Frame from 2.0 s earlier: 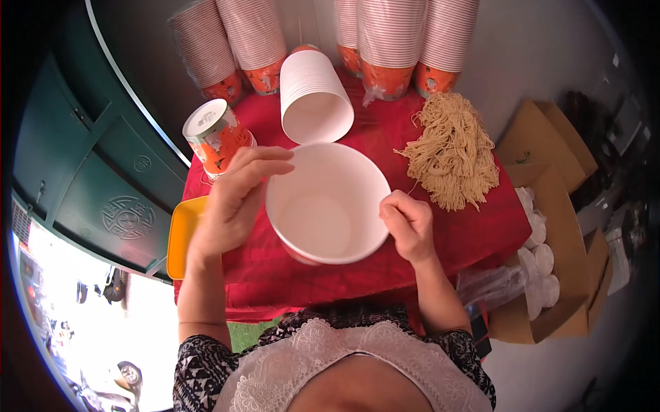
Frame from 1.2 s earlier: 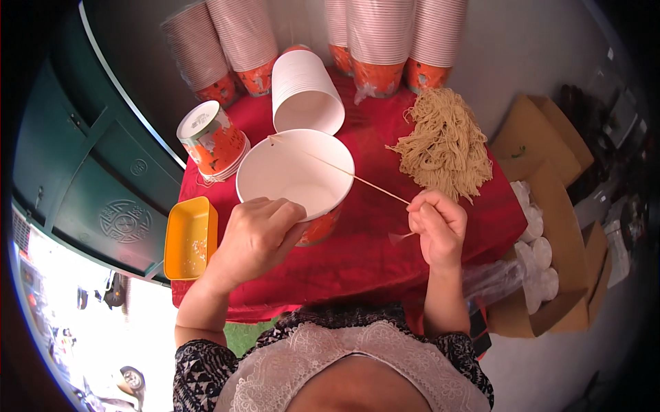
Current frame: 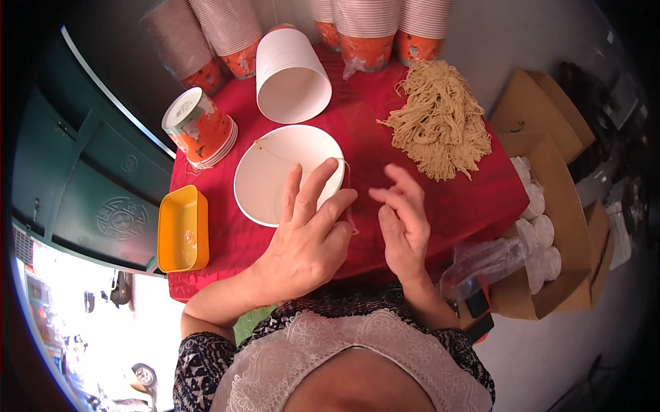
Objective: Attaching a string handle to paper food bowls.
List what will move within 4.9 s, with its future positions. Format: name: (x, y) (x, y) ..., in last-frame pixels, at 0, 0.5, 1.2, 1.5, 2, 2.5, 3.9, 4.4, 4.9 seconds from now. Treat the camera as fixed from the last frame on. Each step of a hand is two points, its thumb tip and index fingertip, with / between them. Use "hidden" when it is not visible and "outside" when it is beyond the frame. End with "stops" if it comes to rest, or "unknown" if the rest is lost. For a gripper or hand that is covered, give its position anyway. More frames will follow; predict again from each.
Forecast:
piece of tan string: (340, 161) (345, 161) (332, 163) (333, 162) (335, 161) (336, 164) (324, 179) (324, 181) (328, 185)
left hand: (338, 236)/(333, 233) (315, 188)/(319, 181) (309, 203)/(318, 194) (317, 208)/(327, 198) (311, 204)/(312, 202) (320, 203)/(319, 209) (329, 200)/(325, 200) (328, 202)/(323, 198) (325, 202)/(318, 195)
right hand: (381, 208)/(375, 192) (363, 207)/(367, 211) (339, 215)/(347, 223) (336, 214)/(342, 220) (336, 218)/(342, 214) (343, 214)/(347, 210) (343, 195)/(342, 189) (345, 191)/(343, 186) (340, 194)/(333, 187)

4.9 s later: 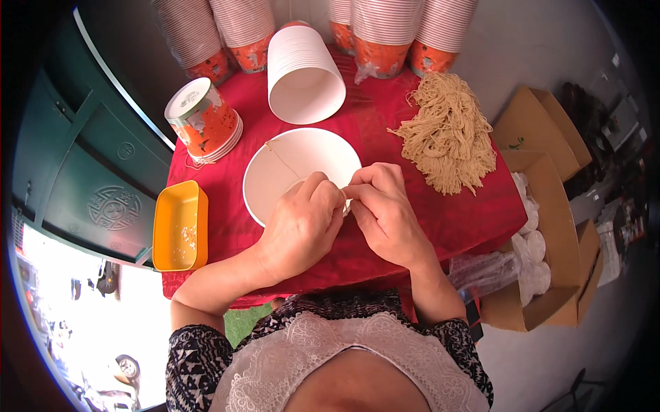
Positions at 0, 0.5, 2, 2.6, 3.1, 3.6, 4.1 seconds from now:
piece of tan string: (342, 194) (347, 198) (334, 192) (343, 202) (344, 206) (346, 202) (347, 178)
left hand: (338, 210)/(334, 204) (342, 209)/(333, 203) (325, 221)/(324, 217) (332, 209)/(334, 204) (335, 207)/(338, 203) (340, 216)/(344, 212) (330, 214)/(330, 213)
right hand: (353, 203)/(348, 196) (351, 208)/(354, 202) (352, 202)/(358, 201) (346, 212)/(349, 208) (349, 210)/(352, 212) (349, 211)/(348, 214) (360, 207)/(366, 206)

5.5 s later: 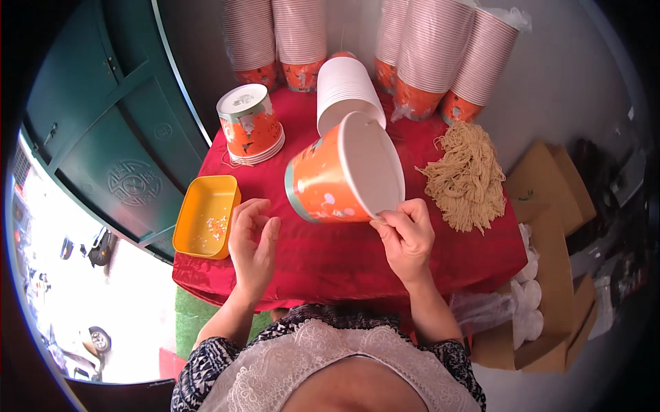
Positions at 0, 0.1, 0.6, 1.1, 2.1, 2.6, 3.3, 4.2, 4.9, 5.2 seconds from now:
orange paper bowl: (345, 170) (334, 166) (225, 136) (206, 95) (249, 109) (250, 114) stops
piece of tan string: (373, 196) (380, 194) (289, 171) (222, 138) hidden hidden hidden hidden hidden hidden
orange paper bowl: (351, 111) (351, 111) (351, 111) (351, 111) (351, 111) (351, 111) (351, 111) (351, 111) (351, 126) (351, 126)
left hand: (275, 221)/(266, 205) (280, 215)/(278, 202) (184, 172)/(180, 167) (181, 98)/(180, 96) (232, 101)/(233, 100) (237, 106)/(238, 103) (237, 107)/(238, 106) (234, 120)/(234, 107) (324, 132)/(314, 135) (319, 131)/(314, 132)
right hand: (373, 222)/(379, 217) (366, 219)/(375, 215) (363, 219)/(366, 201) (377, 234)/(372, 231) (378, 236)/(371, 234) (378, 237)/(371, 235) (378, 238)/(371, 236) (375, 242)/(370, 237) (381, 133)/(391, 128) (380, 126)/(390, 128)

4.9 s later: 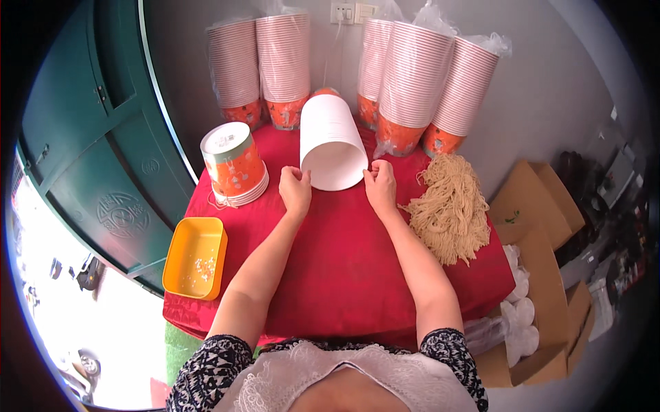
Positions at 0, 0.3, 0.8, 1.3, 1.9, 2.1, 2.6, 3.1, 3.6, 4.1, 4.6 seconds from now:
orange paper bowl: (334, 165) (334, 165) (336, 172) (341, 211) (339, 255) (334, 247) (343, 247) (337, 244) (345, 236) (343, 236) (303, 235)
left hand: (307, 171)/(298, 175) (303, 170)/(297, 172) (305, 177)/(304, 173) (299, 193)/(294, 198) (338, 291)/(339, 215) (337, 283)/(333, 220) (337, 276)/(337, 232) (340, 284)/(339, 279) (333, 279)/(331, 274) (322, 280)/(319, 277) (190, 251)/(189, 253)
right hand: (364, 171)/(373, 165) (363, 163)/(372, 165) (368, 176)/(372, 159) (379, 216)/(378, 222) (372, 212)/(362, 211) (366, 208)/(362, 192) (371, 276)/(365, 270) (359, 279)/(358, 275) (342, 283)/(347, 278) (333, 283)/(336, 281) (325, 278)/(325, 273)

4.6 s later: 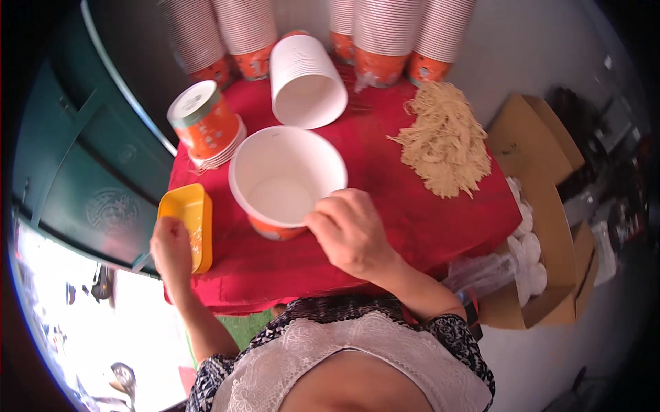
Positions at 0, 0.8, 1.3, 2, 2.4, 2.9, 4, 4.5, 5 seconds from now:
orange paper bowl: (287, 181) (272, 201) stops
left hand: (177, 225)/(177, 227) (203, 242)/(208, 235) (409, 242)/(403, 239) (423, 212)/(415, 211) (428, 184)/(419, 175) (413, 170)/(410, 172) (422, 206)/(413, 205) (426, 206)/(419, 208) (421, 211)/(414, 210)
right hand: (317, 226)/(315, 220) (455, 188)/(455, 183) (443, 162)/(448, 143) (486, 155)/(479, 146) (442, 177)/(448, 169) (468, 170)/(463, 175) (450, 109)/(455, 108) (435, 110)/(443, 103) (467, 98)/(474, 101)

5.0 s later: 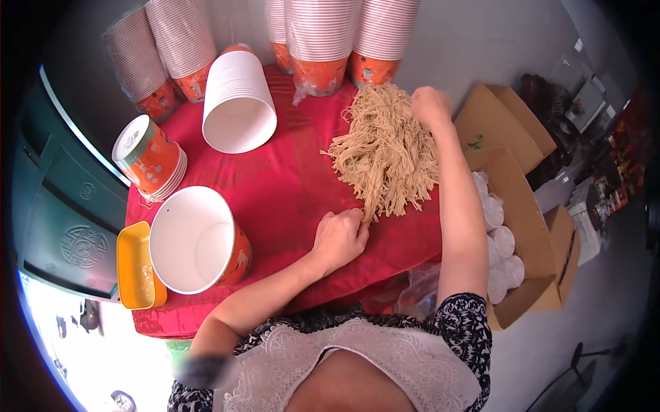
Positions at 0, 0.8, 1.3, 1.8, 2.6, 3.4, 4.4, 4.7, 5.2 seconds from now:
left hand: (363, 226)/(356, 226) (369, 223)/(359, 225) (369, 223)/(357, 225) (348, 185)/(347, 183) (366, 206)/(358, 205) (331, 174)/(332, 178) (331, 175)/(335, 178) (323, 183)/(327, 179) (360, 185)/(360, 186)
right hand: (412, 96)/(421, 98) (420, 131)/(419, 128) (419, 132)/(422, 136) (425, 139)/(419, 143) (419, 159)/(427, 149) (396, 223)/(403, 229) (392, 200)/(390, 198) (400, 255)/(386, 255) (383, 212)/(390, 205)

